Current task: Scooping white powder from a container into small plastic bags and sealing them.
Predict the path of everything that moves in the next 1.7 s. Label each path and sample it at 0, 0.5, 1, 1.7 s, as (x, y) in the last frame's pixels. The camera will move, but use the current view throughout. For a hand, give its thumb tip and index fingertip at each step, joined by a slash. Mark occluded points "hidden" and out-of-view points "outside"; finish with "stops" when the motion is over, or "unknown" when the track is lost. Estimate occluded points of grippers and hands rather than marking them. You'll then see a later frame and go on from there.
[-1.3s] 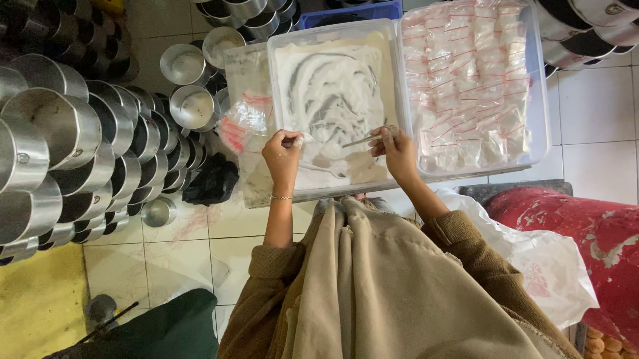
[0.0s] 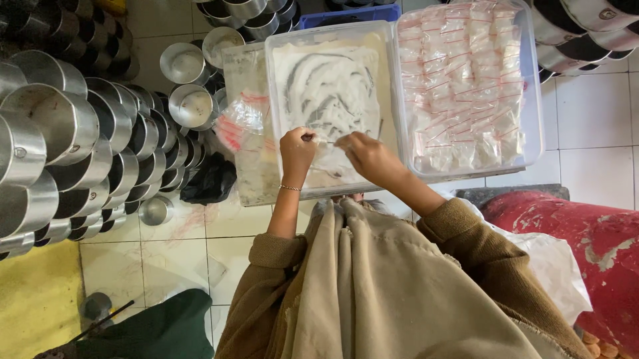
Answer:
metal spoon: (332, 143) (357, 149) (368, 165) (368, 165)
small clear plastic bag: (315, 145) (314, 143) (320, 144) (346, 144)
left hand: (315, 134)/(313, 134) (319, 137)/(316, 138) (313, 132)/(311, 139) (340, 137)/(341, 133)
right hand: (347, 146)/(343, 140) (357, 162)/(350, 155) (356, 191)/(358, 176) (359, 136)/(363, 136)

